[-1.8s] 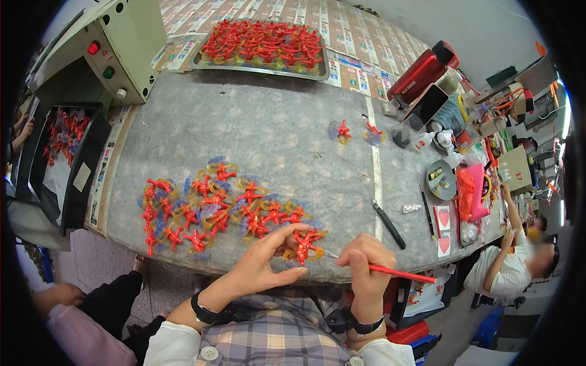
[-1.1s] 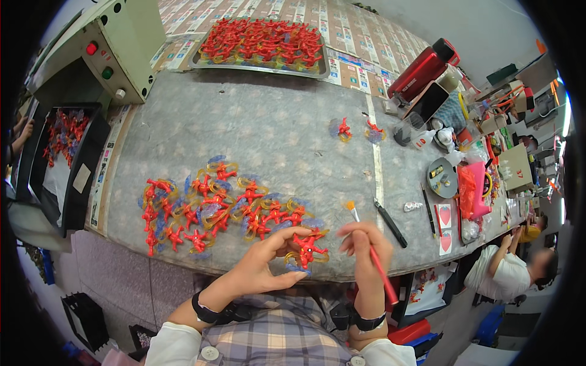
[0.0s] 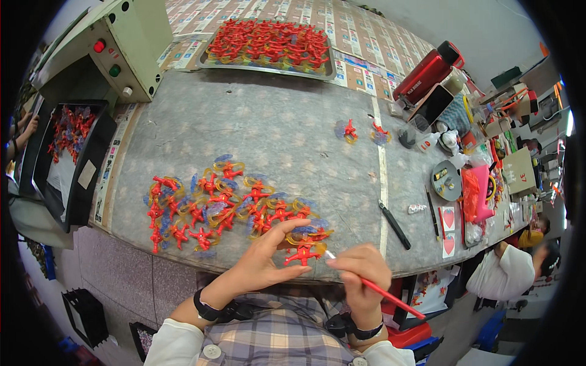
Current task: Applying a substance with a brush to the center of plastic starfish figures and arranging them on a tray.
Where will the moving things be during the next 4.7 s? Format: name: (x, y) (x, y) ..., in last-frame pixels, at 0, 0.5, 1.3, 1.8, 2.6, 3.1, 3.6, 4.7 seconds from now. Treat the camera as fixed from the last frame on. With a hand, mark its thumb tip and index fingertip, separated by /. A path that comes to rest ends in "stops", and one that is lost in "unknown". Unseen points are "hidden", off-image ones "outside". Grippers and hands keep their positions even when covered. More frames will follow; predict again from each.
red-handled paintbrush: (373, 285) (364, 284) (392, 261) (374, 273) (373, 286) (461, 199) (390, 155) (366, 262)
red plastic starfish figure: (304, 253) (305, 254) (307, 257) (305, 256) (308, 258) (329, 252) hidden hidden
red plastic starfish figure: (380, 134) (380, 134) (380, 134) (380, 134) (380, 134) (380, 134) (385, 137) (321, 246)
left hand: (309, 270)/(306, 221) (310, 269)/(309, 225) (310, 268)/(318, 231) (309, 273)/(311, 229) (311, 272)/(316, 230) (329, 258)/(346, 231) (334, 253)/(344, 217) (315, 272)/(320, 224)
right hand: (331, 273)/(330, 259) (326, 263)/(327, 258) (347, 248)/(343, 253) (330, 254)/(329, 260) (321, 269)/(327, 271) (451, 159)/(437, 157) (383, 144)/(386, 137) (336, 252)/(336, 242)

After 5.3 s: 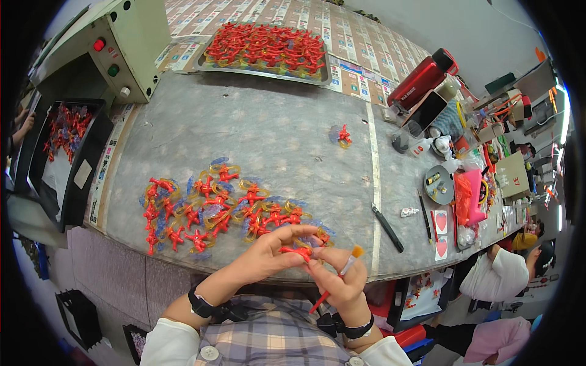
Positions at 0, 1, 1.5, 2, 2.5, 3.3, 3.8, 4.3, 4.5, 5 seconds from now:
red-handled paintbrush: (337, 280) (414, 256) (416, 229) (349, 140) (330, 267) (377, 269) (355, 273) (486, 252) (488, 221) (488, 223)
red plastic starfish figure: (300, 251) (308, 253) (324, 254) hidden hidden hidden hidden hidden hidden hidden
red plastic starfish figure: (343, 136) (343, 136) (343, 136) (343, 136) (310, 250) (302, 250) (297, 256) (287, 234) (271, 221) (267, 215)
left hand: (305, 265)/(314, 227) (312, 276)/(306, 222) (334, 270)/(342, 234) (339, 257)/(347, 235) (311, 278)/(311, 229) (306, 279)/(305, 228) (307, 278)/(308, 232) (304, 257)/(293, 208) (288, 241)/(278, 195) (286, 228)/(277, 185)
right hand: (308, 267)/(310, 262) (398, 232)/(392, 238) (387, 198)/(381, 205) (346, 140)/(352, 139) (318, 256)/(323, 246) (347, 251)/(336, 262) (329, 253)/(323, 249) (481, 249)/(485, 244) (480, 221)/(480, 221) (480, 211)/(480, 213)

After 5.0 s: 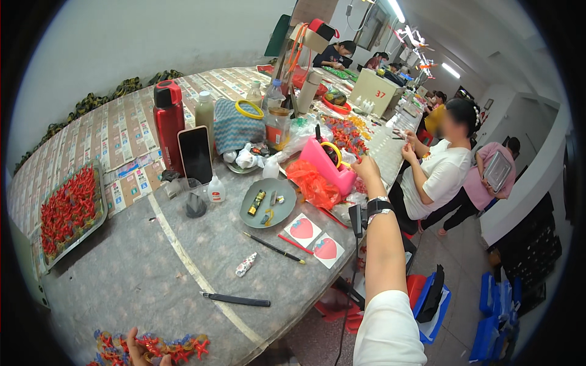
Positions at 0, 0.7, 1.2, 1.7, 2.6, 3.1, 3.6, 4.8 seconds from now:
red-handled paintbrush: (371, 168) (375, 168) (367, 170) (372, 182) (184, 345) (164, 333) (224, 343) (223, 297)
red plastic starfish figure: (152, 350) (146, 348) (142, 344) (149, 335) (171, 356) (179, 355) (204, 351) hidden
left hand: (165, 353)/(131, 330) (160, 353)/(127, 330) (158, 351)/(124, 328) (164, 350)/(128, 324) outside/(166, 335) outside/(172, 349) outside/(199, 342) outside
right hand: (353, 164)/(356, 165) (359, 170)/(360, 175) (354, 174)/(354, 176) (358, 178)/(353, 180) (188, 357)/(190, 354) (180, 364)/(171, 343) (216, 360)/(214, 349) (239, 307)/(234, 292)

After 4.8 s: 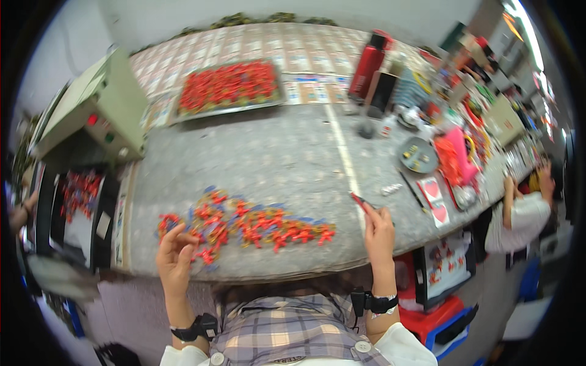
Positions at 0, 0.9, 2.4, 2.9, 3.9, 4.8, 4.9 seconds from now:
red-handled paintbrush: (363, 203) hidden hidden (345, 204) stops
bunch of red starfish figures: (279, 231) (278, 206) (233, 170) (80, 224) (88, 233) stops
left hand: (190, 246)/(181, 223) (283, 225)/(276, 184) (229, 190)/(219, 145) (91, 238)/(72, 214) (222, 256)/(200, 213) (215, 245)/(205, 215) (217, 244)/(205, 215)
right hand: (366, 218)/(369, 205) (285, 239)/(303, 192) (240, 185)/(220, 145) (90, 230)/(76, 212) (229, 241)/(197, 195) (221, 226)/(201, 208) (219, 223)/(202, 206)

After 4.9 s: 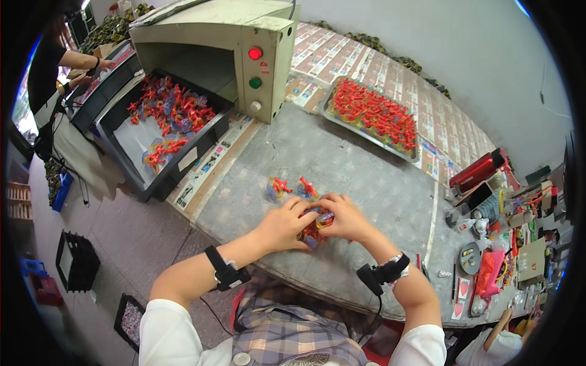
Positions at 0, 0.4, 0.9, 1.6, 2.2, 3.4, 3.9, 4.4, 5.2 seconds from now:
bunch of red starfish figures: (316, 227) (312, 198) (164, 133) (167, 148) (167, 148) hidden hidden hidden hidden
small handful of red starfish figures: (291, 188) (291, 188) (291, 188) (313, 202) (223, 132) hidden hidden hidden hidden
metal tray of red starfish figures: (372, 116) (372, 116) (372, 116) (372, 116) (372, 116) (369, 119) (373, 114) (339, 170) (327, 169)
left hand: (306, 247)/(316, 218) (304, 224)/(308, 188) (168, 156)/(159, 122) (295, 223)/(311, 181) (234, 161)/(232, 123) (313, 109)/(312, 114) (312, 106)/(308, 101) (265, 153)/(266, 144) (304, 205)/(311, 193)
right hand: (321, 230)/(313, 206) (320, 205)/(314, 176) (164, 142)/(166, 103) (331, 230)/(340, 200) (233, 148)/(232, 117) (409, 157)/(408, 156) (417, 152)/(417, 153) (381, 231)/(384, 233) (357, 225)/(375, 207)

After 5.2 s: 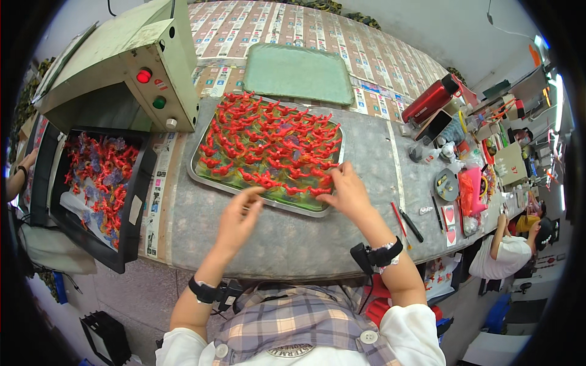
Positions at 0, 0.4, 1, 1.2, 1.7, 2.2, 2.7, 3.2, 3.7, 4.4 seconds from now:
red plastic starfish figure: (320, 190) (318, 191) (378, 187) (377, 194) stops
red plastic starfish figure: hidden hidden (326, 188) (326, 188) (326, 188) (325, 182) (367, 180) (378, 169) stops
red plastic starfish figure: hidden hidden hidden hidden hidden hidden (304, 168) (303, 167) (322, 167) (368, 185)
left hand: (258, 204)/(260, 189) (297, 196)/(302, 179) (324, 204)/(328, 184) (323, 206)/(324, 181) (319, 206)/(315, 176) (301, 202)/(303, 185) (295, 202)/(297, 188) (285, 201)/(289, 191) (287, 188)/(287, 175) (279, 191)/(280, 182)
right hand: (319, 198)/(331, 174) (314, 199)/(324, 187) (371, 193)/(366, 187) (369, 203)/(371, 195) (358, 184)/(358, 168) (325, 203)/(326, 183) (367, 184)/(369, 167) (304, 172)/(304, 163) (321, 168)/(323, 161) (308, 166)/(305, 163)

